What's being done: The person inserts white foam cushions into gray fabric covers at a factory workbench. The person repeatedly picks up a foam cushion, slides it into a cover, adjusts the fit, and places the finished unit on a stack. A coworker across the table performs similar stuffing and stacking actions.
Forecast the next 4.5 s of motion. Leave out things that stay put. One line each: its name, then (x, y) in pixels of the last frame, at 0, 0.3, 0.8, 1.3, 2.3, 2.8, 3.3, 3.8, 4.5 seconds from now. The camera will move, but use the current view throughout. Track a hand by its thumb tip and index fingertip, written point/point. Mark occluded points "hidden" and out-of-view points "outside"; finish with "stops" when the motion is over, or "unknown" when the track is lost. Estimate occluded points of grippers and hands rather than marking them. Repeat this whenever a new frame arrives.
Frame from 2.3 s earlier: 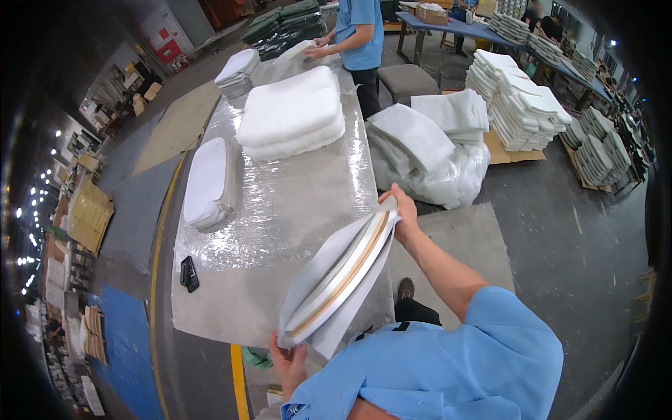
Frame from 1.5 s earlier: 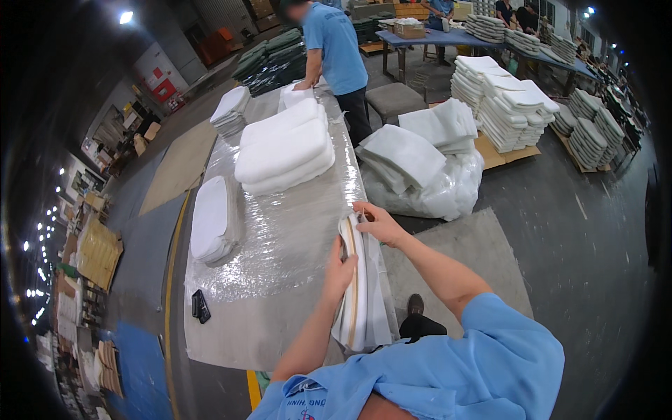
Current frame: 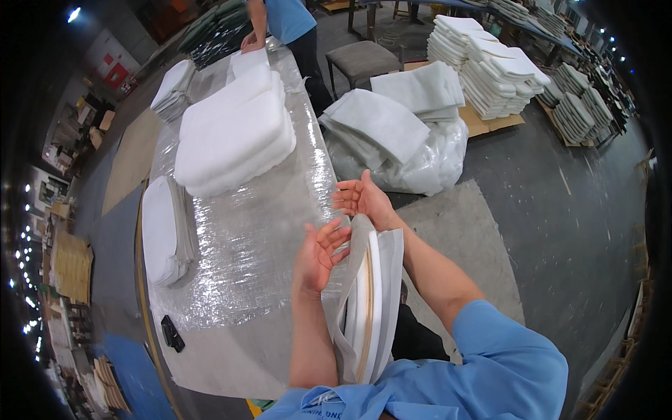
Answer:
gray fabric-covered cushion: (366, 299) (361, 298) (361, 301) (362, 314) (329, 306) (297, 334) (304, 335) (309, 342) (349, 399)
left hand: (314, 226)/(337, 221) (339, 219)/(344, 209) (340, 221)/(343, 208) (320, 325)/(334, 315) (246, 354)/(251, 336) (215, 284)/(228, 273) (264, 339)/(259, 314) (379, 359)/(353, 343) outside/(346, 400)
right hand: (365, 169)/(336, 186) (357, 179)/(329, 189) (355, 202)/(338, 192) (364, 206)/(358, 223) (404, 220)/(394, 225) (321, 328)/(313, 330) (266, 295)/(271, 273) (303, 321)/(301, 310) (335, 363)/(316, 354)

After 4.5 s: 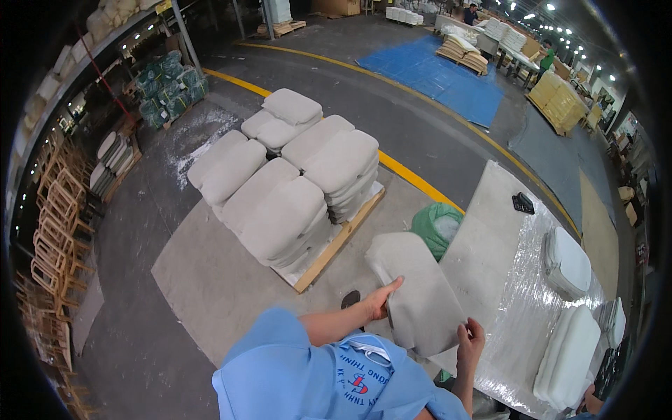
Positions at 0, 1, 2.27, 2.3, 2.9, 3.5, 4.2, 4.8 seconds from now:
gray fabric-covered cushion: (417, 292) (366, 221) (297, 133) (293, 131) (265, 128) (265, 128) hidden hidden
left hand: (402, 276)/(413, 285) (327, 238)/(328, 199) (290, 178)/(289, 188) (290, 183)/(289, 192) (304, 224)/(300, 236) (299, 195)/(295, 196) (366, 268)/(368, 265) (410, 324)/(428, 308)
right hand: (461, 325)/(469, 316) (386, 221)/(383, 192) (334, 127)/(329, 130) (328, 122)/(324, 125) (308, 172)/(309, 175) (383, 160)/(385, 160) (418, 307)/(428, 308) (465, 370)/(468, 367)

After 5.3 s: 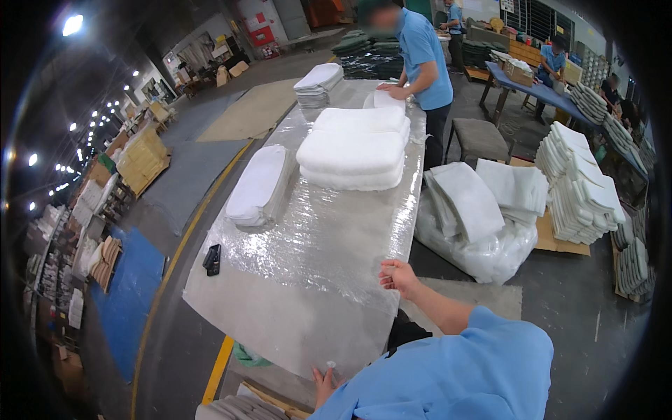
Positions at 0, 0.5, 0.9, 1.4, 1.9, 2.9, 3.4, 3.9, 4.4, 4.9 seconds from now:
white foam pad: (350, 150) (350, 150) (350, 150) (346, 154) (346, 165) (340, 289) stops
left hand: (349, 378)/(330, 362) (324, 352)/(313, 354) (323, 343)/(313, 347) (322, 338)/(315, 342) (309, 341)/(304, 344) (314, 338)/(330, 338) (312, 338)/(333, 339) (313, 336)/(333, 339) (317, 337)/(334, 340) (322, 336)/(334, 339)
right hand: (383, 266)/(382, 262) (397, 166)/(404, 166) (392, 155)/(395, 161) (375, 150)/(382, 157) (384, 166)/(388, 163) (360, 249)/(356, 248) stops

